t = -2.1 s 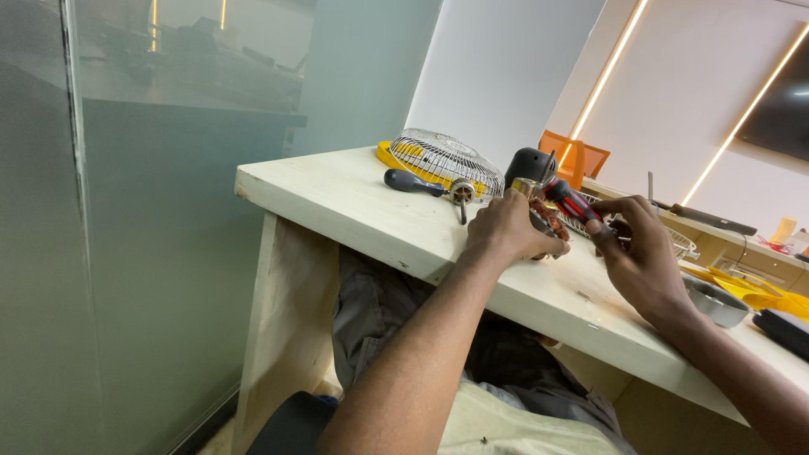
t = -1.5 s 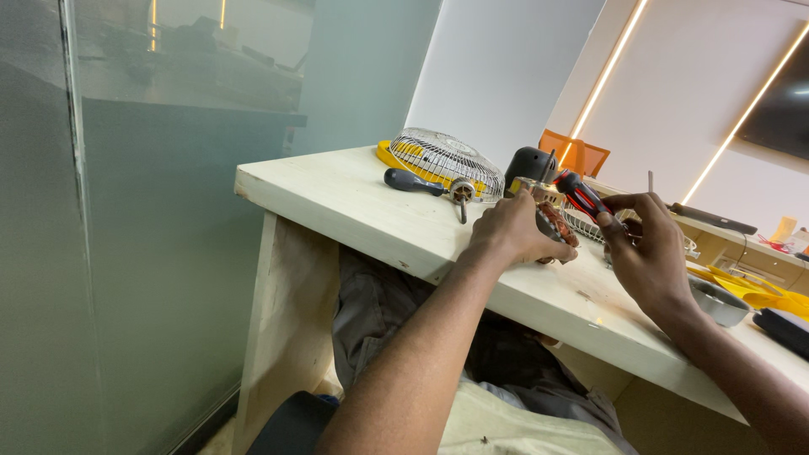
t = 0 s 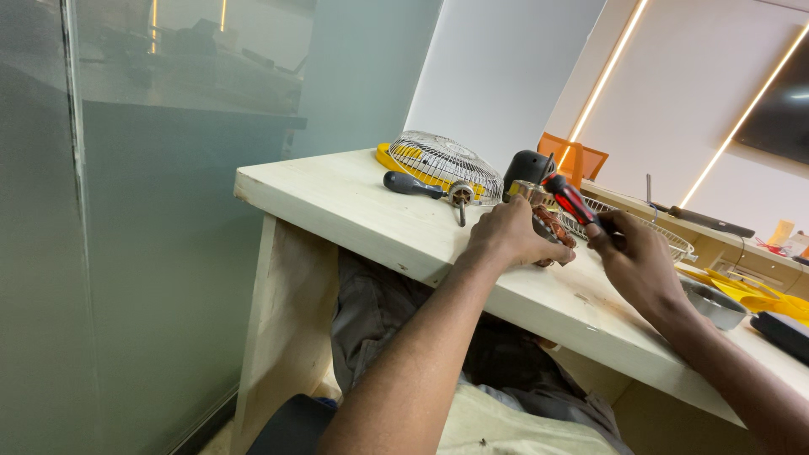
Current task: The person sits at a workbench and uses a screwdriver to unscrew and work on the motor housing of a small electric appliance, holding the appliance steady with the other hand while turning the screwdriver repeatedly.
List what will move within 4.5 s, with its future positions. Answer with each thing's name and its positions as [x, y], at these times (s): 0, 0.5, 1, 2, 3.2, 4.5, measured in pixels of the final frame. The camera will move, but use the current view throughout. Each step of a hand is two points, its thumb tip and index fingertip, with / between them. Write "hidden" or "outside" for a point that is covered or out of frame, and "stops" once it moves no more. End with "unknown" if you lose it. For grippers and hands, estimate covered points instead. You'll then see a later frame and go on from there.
red and black screwdriver: [579, 209] [573, 222] [580, 230] [570, 222] [569, 208] [582, 199]
left hand: [568, 264]/[528, 218] [570, 263]/[526, 214] [570, 265]/[526, 208] [566, 255]/[530, 235] [564, 258]/[531, 230] [566, 267]/[533, 203]
right hand: [590, 228]/[597, 223] [585, 236]/[587, 234] [592, 236]/[590, 239] [583, 238]/[588, 238] [587, 230]/[589, 221] [599, 221]/[602, 216]

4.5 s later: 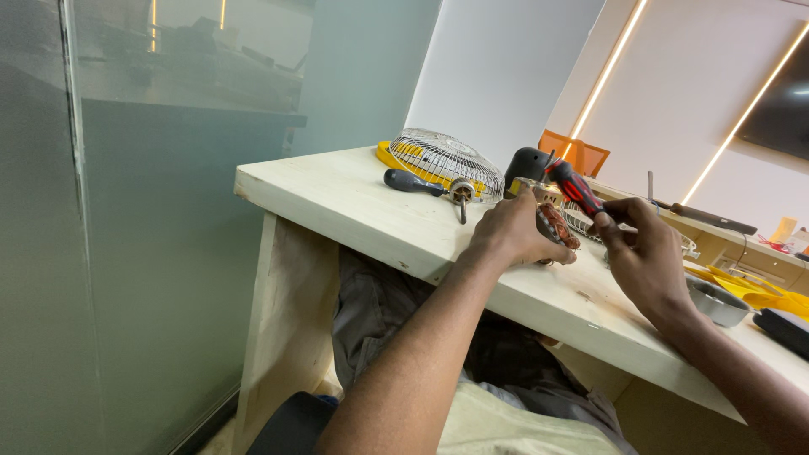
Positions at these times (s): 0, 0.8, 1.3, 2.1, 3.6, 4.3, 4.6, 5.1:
red and black screwdriver: [583, 196] [577, 208] [579, 214] [570, 211] [570, 206] [583, 199] [576, 206] [576, 211]
left hand: [567, 265]/[534, 201] [567, 265]/[531, 196] [569, 262]/[524, 215] [568, 261]/[524, 222] [563, 263]/[520, 209] [567, 265]/[534, 206] [566, 263]/[531, 204] [565, 261]/[527, 205]
right hand: [600, 218]/[603, 213] [595, 224]/[594, 224] [597, 226]/[594, 232] [592, 225]/[592, 226] [592, 223]/[593, 225] [605, 214]/[610, 220] [602, 216]/[609, 221] [599, 220]/[604, 228]

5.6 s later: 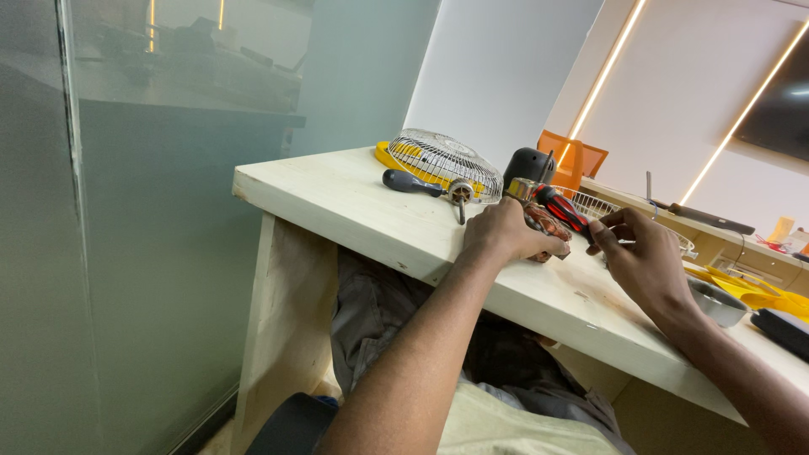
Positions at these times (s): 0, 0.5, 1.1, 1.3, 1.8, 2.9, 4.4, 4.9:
right hand: [594, 226]/[599, 232] [591, 225]/[598, 228] [591, 222]/[589, 233] [574, 230]/[583, 226] [592, 242]/[586, 213] [586, 230]/[587, 226] [585, 231]/[584, 223] [585, 232]/[585, 219]

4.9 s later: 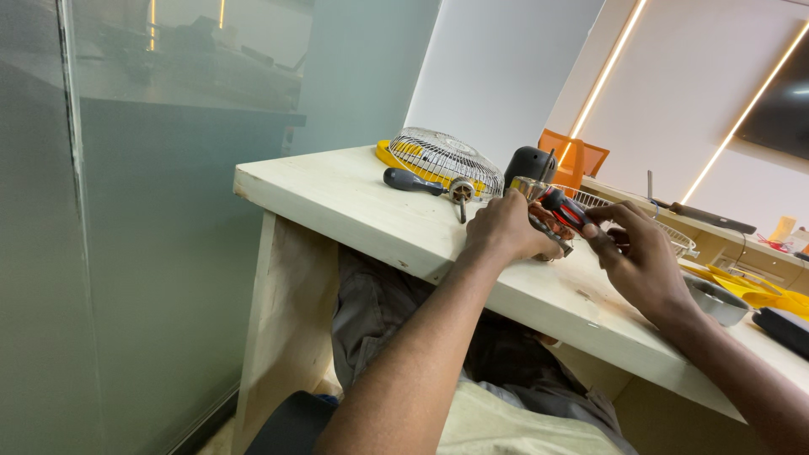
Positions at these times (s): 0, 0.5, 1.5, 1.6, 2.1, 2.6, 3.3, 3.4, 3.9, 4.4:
left hand: [558, 259]/[526, 218] [557, 265]/[523, 196] [557, 269]/[522, 183] [558, 268]/[516, 177] [558, 264]/[522, 192] [554, 261]/[525, 212] [553, 258]/[528, 224] [551, 258]/[524, 221] [553, 260]/[532, 228] [553, 261]/[523, 226]
right hand: [587, 231]/[586, 218] [595, 222]/[593, 211] [598, 220]/[606, 221] [603, 218]/[611, 220] [590, 233]/[601, 223] [593, 239]/[597, 222] [592, 237]/[594, 215] [595, 228]/[599, 209] [590, 233]/[591, 215] [588, 230]/[593, 210]

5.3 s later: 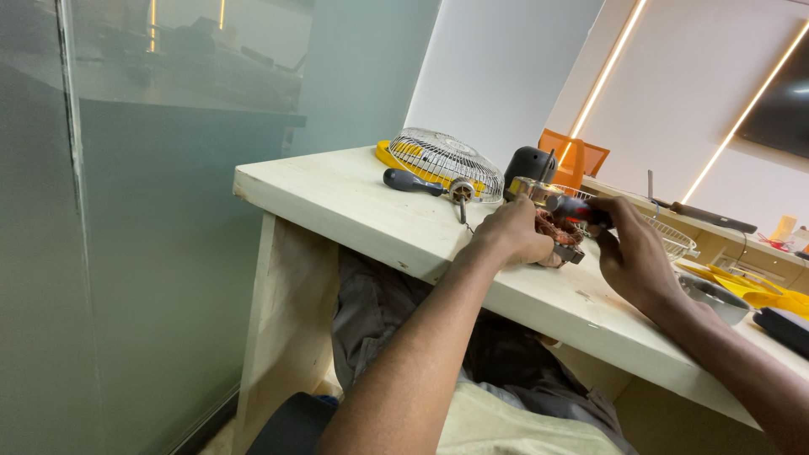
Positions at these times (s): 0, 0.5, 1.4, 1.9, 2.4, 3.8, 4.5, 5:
left hand: [556, 266]/[528, 221] [556, 266]/[516, 189] [559, 269]/[514, 184] [561, 270]/[517, 187] [559, 269]/[517, 189] [560, 270]/[532, 217] [553, 264]/[513, 184] [551, 261]/[510, 186]
right hand: [598, 231]/[592, 203] [590, 230]/[586, 207] [597, 227]/[596, 207] [598, 230]/[600, 210] stops

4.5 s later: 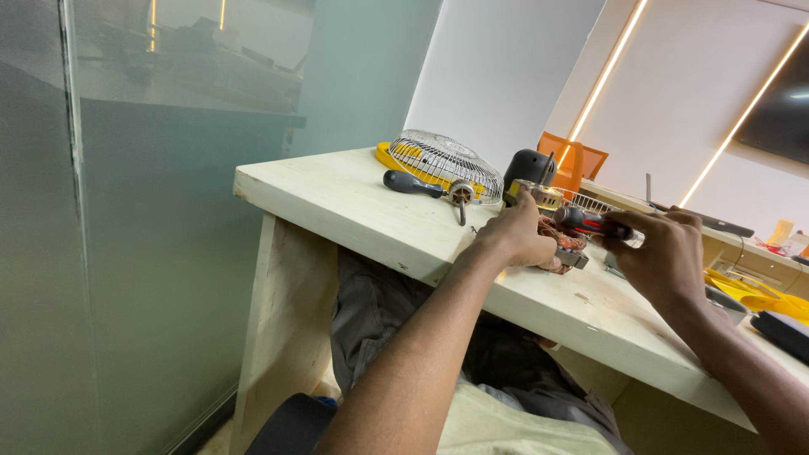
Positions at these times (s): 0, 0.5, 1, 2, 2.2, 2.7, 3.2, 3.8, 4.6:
left hand: [552, 266]/[512, 186] [550, 263]/[509, 189] [558, 271]/[516, 196] [574, 256]/[526, 196] [567, 272]/[531, 207] [562, 279]/[526, 206] [567, 279]/[520, 192] [569, 269]/[523, 196] [574, 266]/[523, 191]

